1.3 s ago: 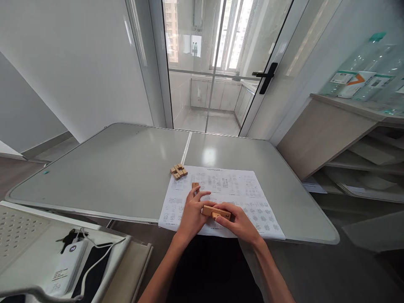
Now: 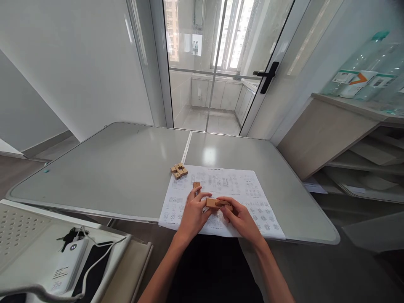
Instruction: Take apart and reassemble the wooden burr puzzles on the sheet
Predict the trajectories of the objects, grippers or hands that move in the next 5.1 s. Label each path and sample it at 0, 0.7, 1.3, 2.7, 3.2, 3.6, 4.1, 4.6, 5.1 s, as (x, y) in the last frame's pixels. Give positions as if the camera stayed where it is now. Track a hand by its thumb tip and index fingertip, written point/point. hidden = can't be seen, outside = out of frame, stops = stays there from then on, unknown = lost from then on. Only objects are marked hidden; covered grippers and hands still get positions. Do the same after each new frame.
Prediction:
flat brown slat with closed slot: (218, 204) (217, 203) (218, 204) (216, 207) (217, 209) (217, 208) (228, 188) (225, 196) (222, 201)
flat brown notched slat: (214, 210) (214, 209) (215, 211) hidden (213, 215) (214, 215) (216, 198) (213, 201) (215, 207)
left hand: (214, 207)/(216, 207) (215, 207)/(217, 207) (218, 210)/(219, 207) (214, 210)/(218, 208) (217, 212)/(218, 212) (218, 212)/(219, 211) (216, 208)/(216, 207) (212, 204)/(211, 198) (215, 207)/(213, 204)
right hand: (222, 207)/(217, 201) (222, 206)/(217, 203) (224, 206)/(218, 203) (216, 211)/(215, 207) (220, 210)/(213, 215) (222, 207)/(214, 214) (235, 191)/(227, 189) (229, 201)/(223, 198) (228, 212)/(226, 203)

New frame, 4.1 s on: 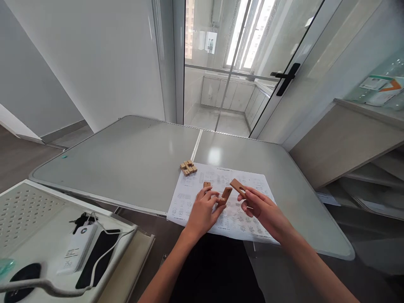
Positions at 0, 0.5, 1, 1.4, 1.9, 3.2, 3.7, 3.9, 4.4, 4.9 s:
flat brown slat with closed slot: (239, 188) (235, 196) (231, 201) (233, 203) (221, 199) (199, 189) stops
flat brown notched slat: (225, 197) (221, 199) (223, 205) (224, 204) (215, 197) (193, 183) stops
flat brown notched slat: (207, 185) (207, 185) (207, 185) (207, 185) (206, 184) (190, 177) stops
left hand: (224, 207)/(224, 206) (220, 202)/(220, 197) (223, 206)/(221, 203) (229, 214)/(225, 203) (228, 208)/(221, 193) (184, 190)/(186, 180) (174, 187)/(174, 179) (174, 186)/(174, 178) (174, 187)/(176, 182) (174, 187)/(176, 182)
right hand: (247, 191)/(237, 189) (238, 201)/(233, 197) (237, 212)/(235, 203) (239, 220)/(232, 208) (235, 222)/(224, 210) (248, 208)/(242, 209) (250, 207)/(245, 207) stops

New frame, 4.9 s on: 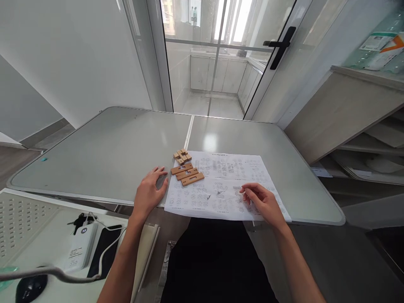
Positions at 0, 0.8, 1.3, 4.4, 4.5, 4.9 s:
left hand: (167, 179)/(169, 174) (167, 179)/(169, 175) (167, 179)/(169, 175) (166, 182)/(169, 177) (166, 182)/(169, 177) (175, 171)/(173, 163)

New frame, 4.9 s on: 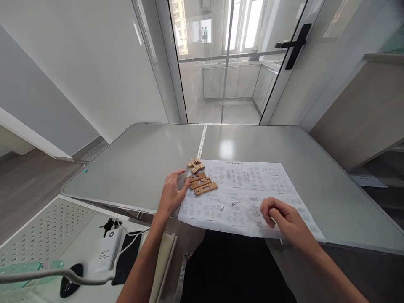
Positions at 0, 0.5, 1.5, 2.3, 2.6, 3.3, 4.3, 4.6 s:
bunch of pale notched wooden blocks: (196, 167) (197, 163) (200, 162) (239, 201) (238, 202) (236, 201) (239, 200) (241, 199)
pale notched wooden block: hidden hidden hidden hidden hidden (239, 201) (248, 200) (250, 198)
left hand: (188, 180)/(186, 171) (204, 166)/(197, 156) (208, 164)/(201, 154) (248, 215)/(246, 190) (247, 215)/(246, 192) (238, 214)/(236, 189) (238, 211)/(237, 190) (236, 204)/(231, 184)
right hand: (267, 210)/(266, 218) (260, 203)/(256, 209) (260, 201)/(254, 206) (261, 198)/(255, 200) (252, 197)/(248, 201) (244, 202)/(241, 198) (249, 209)/(249, 206) (250, 206)/(250, 204)

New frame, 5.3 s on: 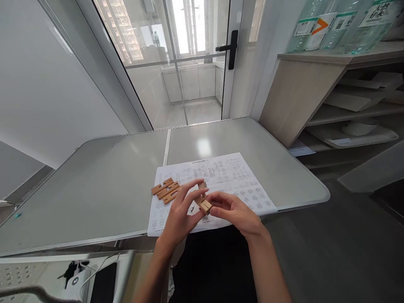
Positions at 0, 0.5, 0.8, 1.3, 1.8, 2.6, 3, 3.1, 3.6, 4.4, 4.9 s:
pale notched wooden block: (203, 187) (204, 188) (213, 185) (208, 186) (200, 195) (198, 195) (199, 197) (199, 197) (197, 195) (199, 199) (200, 199)
pale notched wooden block: (198, 200) (198, 195) (191, 191) (197, 187) (200, 188) (203, 191) (203, 195) stops
left hand: (207, 205)/(209, 191) (206, 192)/(206, 197) (198, 187)/(200, 185) (203, 194)/(207, 191) (204, 199)/(207, 197) (203, 200)/(206, 190) (201, 199)/(204, 186) (201, 198)/(204, 187) (198, 195)/(202, 188) (197, 193)/(202, 191) (206, 213)/(205, 191)
right hand: (209, 209)/(206, 204) (208, 210)/(207, 205) (216, 192)/(214, 191) (217, 188)/(214, 191) (208, 195)/(207, 197) (208, 194)/(205, 199) (209, 193)/(209, 206) (209, 193)/(209, 207) (207, 192)/(211, 210) (202, 198)/(205, 209) (208, 192)/(210, 206)

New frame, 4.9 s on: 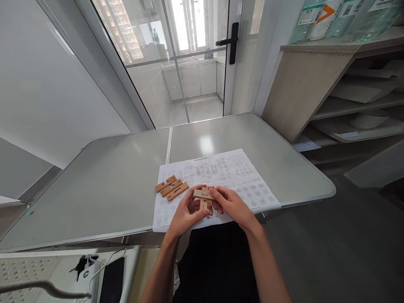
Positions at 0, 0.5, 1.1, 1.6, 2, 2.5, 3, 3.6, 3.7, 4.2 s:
pale notched wooden block: (202, 195) (204, 195) (202, 195) (193, 187) (194, 187) (191, 186) (194, 188) (195, 189) (196, 189) (199, 194)
pale notched wooden block: (205, 193) (206, 193) (204, 191) (194, 184) (194, 183) (190, 182) (197, 185) (196, 184) (197, 185) (203, 194)
pale notched wooden block: hidden hidden (211, 206) (206, 197) (207, 194) (209, 189) (206, 188) (203, 185) (204, 186) (209, 193)
left hand: (209, 209)/(207, 188) (212, 215)/(208, 190) (211, 211)/(206, 189) (202, 195)/(195, 178) (202, 195)/(195, 178) (199, 193)/(192, 179) (208, 198)/(198, 182) (207, 197)/(197, 183) (208, 199)/(198, 183) (215, 210)/(204, 185)
right hand: (210, 188)/(212, 202) (211, 187)/(215, 202) (212, 186)/(211, 200) (204, 205)/(210, 200) (208, 197)/(210, 202) (210, 195)/(209, 195) (207, 195)/(209, 185) (205, 195)/(207, 186) (204, 195)/(208, 186) (211, 189)/(210, 186)

